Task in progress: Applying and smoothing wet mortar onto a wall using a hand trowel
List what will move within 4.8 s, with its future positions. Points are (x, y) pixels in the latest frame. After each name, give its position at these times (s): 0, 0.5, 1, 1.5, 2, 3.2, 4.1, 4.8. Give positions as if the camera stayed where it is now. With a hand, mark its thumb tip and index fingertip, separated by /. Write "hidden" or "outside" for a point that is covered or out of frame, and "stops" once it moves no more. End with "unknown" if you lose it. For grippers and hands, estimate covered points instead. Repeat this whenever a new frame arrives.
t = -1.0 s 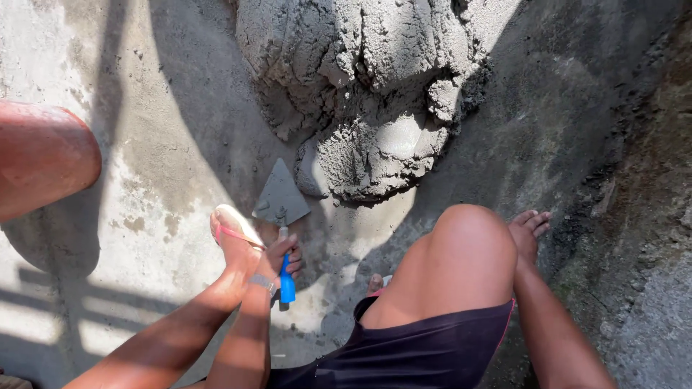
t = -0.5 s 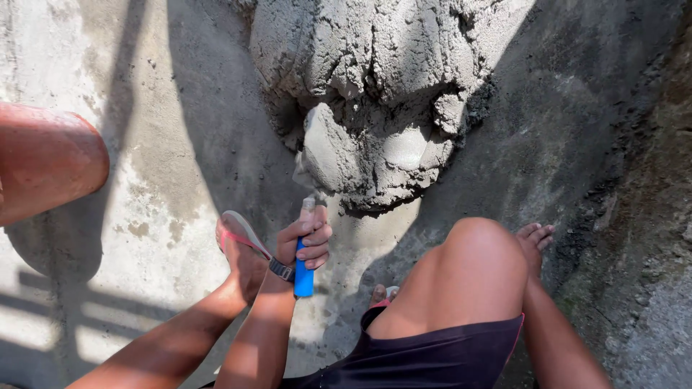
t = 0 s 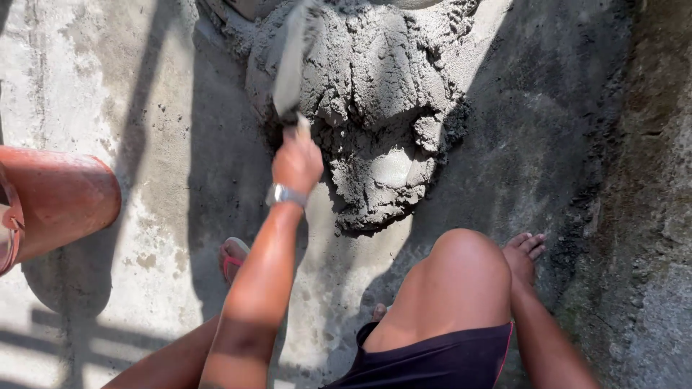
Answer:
pointed trowel with blue handle: (290, 99) (337, 270) (355, 225) (301, 210) (371, 205) (340, 233) (281, 245) (331, 214)
left hand: (310, 140)/(300, 117) (357, 291)/(349, 299) (373, 243)/(365, 246) (306, 253)/(296, 246) (359, 222)/(348, 217) (326, 253)/(316, 246) (273, 254)/(268, 256) (330, 245)/(317, 241)

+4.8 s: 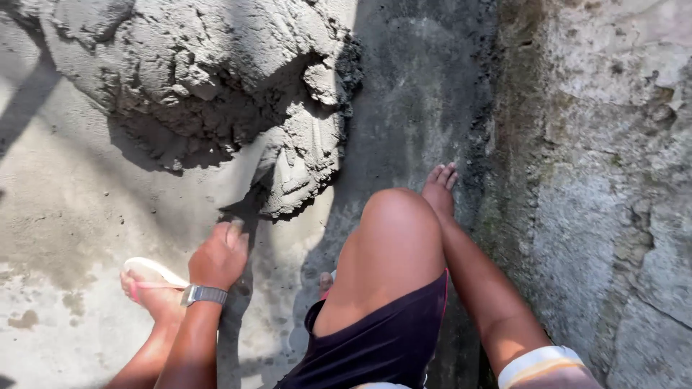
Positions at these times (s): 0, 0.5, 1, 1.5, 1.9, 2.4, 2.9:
pointed trowel with blue handle: (240, 197) (219, 218) (231, 213) (217, 216) (195, 247) (158, 185) outside
left hand: (248, 232)/(233, 231) (228, 230)/(236, 249) (256, 234)/(248, 249) (219, 227)/(230, 244) (201, 259)/(212, 278) (162, 256)/(173, 245) (660, 52)/(653, 24)
right hand: (429, 189)/(441, 167) (422, 184)/(444, 165) (429, 182)/(448, 165) (434, 180)/(449, 163) (434, 179)/(447, 164) (436, 182)/(444, 164) (408, 190)/(444, 164)

